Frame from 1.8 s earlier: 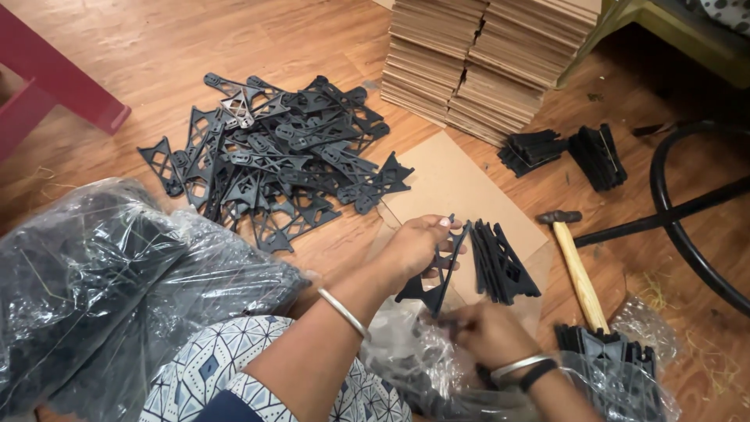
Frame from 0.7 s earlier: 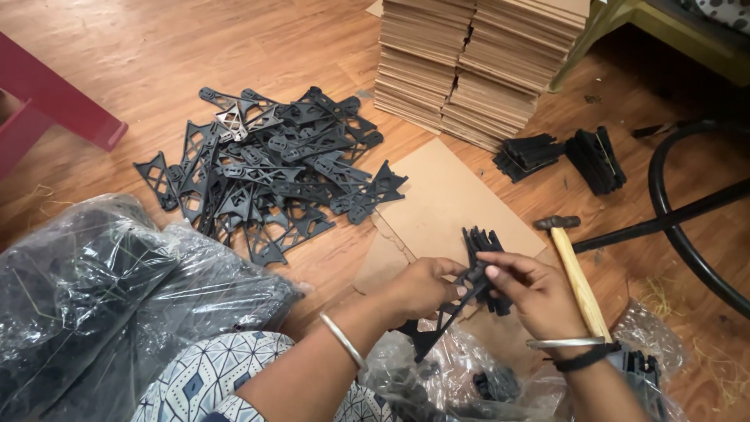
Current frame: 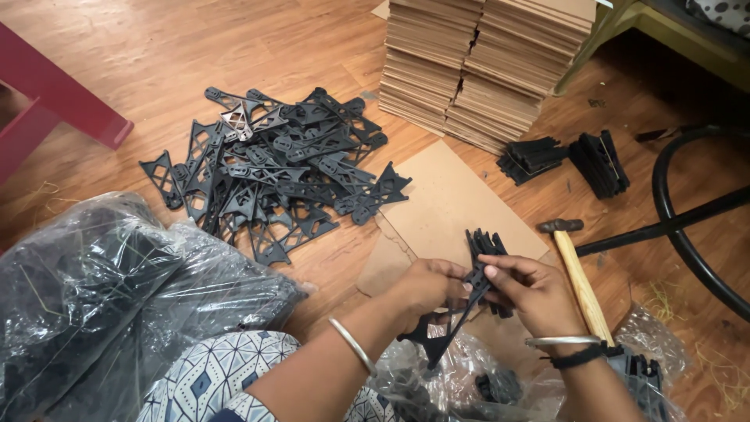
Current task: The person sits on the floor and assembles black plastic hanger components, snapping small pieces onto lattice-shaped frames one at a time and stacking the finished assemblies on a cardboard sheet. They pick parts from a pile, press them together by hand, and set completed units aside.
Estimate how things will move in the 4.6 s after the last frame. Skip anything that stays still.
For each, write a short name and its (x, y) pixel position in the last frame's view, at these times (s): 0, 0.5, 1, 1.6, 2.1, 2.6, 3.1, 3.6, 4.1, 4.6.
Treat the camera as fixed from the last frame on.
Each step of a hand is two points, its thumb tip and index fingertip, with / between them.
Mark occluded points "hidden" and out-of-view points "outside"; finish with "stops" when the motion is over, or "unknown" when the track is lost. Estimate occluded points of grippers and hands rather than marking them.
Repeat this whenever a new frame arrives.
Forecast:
black lattice hanger frame: (450, 318) (455, 318) (473, 282) (462, 306) (505, 272) hidden hidden hidden hidden hidden
black lattice hanger frame: hidden hidden hidden hidden hidden hidden (478, 260) (454, 300) (460, 310) (462, 310)
small black plastic clip: (479, 277) (484, 271) (476, 266) (478, 261) hidden hidden hidden hidden hidden hidden
small black plastic clip: hidden hidden hidden hidden hidden hidden hidden (523, 272) (490, 265) (491, 267)
left hand: (472, 287)/(475, 281) (481, 274)/(480, 274) (475, 275)/(467, 272) (470, 268)/(469, 270) (361, 170)/(307, 169) (388, 183)/(354, 179) (458, 245)/(431, 240) (471, 263)/(481, 265) (481, 282)/(490, 279) (482, 277)/(486, 280)
right hand: (490, 271)/(481, 260) (494, 267)/(487, 254) (485, 267)/(485, 257) (478, 271)/(485, 282) (432, 368)/(423, 352) (515, 274)/(514, 263) (473, 290)/(501, 283) (530, 261)/(522, 244) (502, 263)/(498, 245) (507, 264)/(497, 252)

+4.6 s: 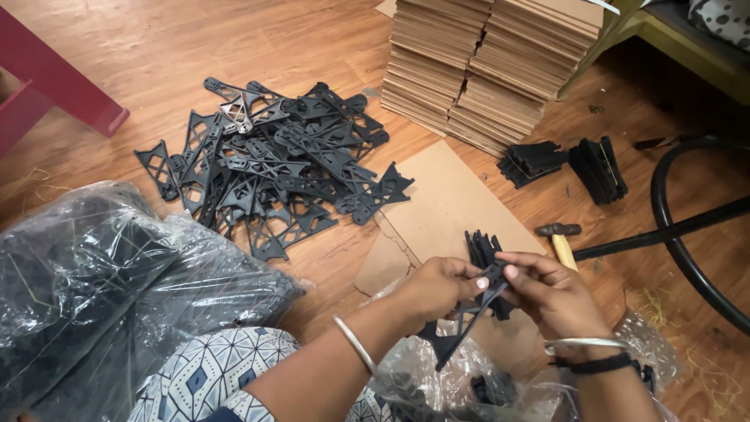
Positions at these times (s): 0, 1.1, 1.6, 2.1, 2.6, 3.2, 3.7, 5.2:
black lattice hanger frame: (465, 316) (474, 299) (465, 304) (498, 275) (508, 281) (508, 281) (508, 281) hidden
black lattice hanger frame: hidden hidden hidden hidden (425, 243) (424, 273) (428, 282) (457, 332)
small black plastic clip: (496, 274) (478, 283) (481, 273) hidden hidden hidden hidden hidden
left hand: (487, 284)/(490, 287) (480, 291)/(462, 287) (468, 274)/(464, 272) (389, 190)/(353, 191) (427, 207)/(424, 216) (434, 203)/(443, 224) (439, 218)/(450, 240) (488, 282)/(485, 291)
right hand: (512, 272)/(502, 259) (485, 283)/(483, 276) (477, 285)/(474, 294) (489, 310)/(524, 292) (432, 342)/(437, 315) (416, 361)/(410, 326) (450, 389)/(452, 356) (504, 289)/(497, 273)

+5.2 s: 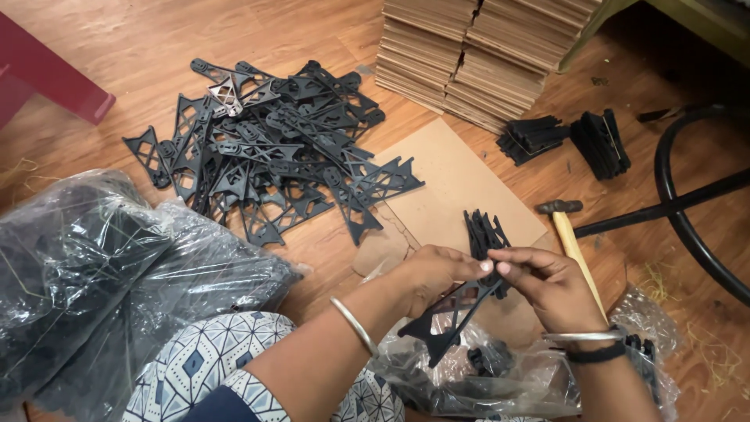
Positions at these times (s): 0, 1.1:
small black plastic clip: (495, 273) (481, 255)
left hand: (486, 264)/(484, 273) (476, 261)/(471, 265)

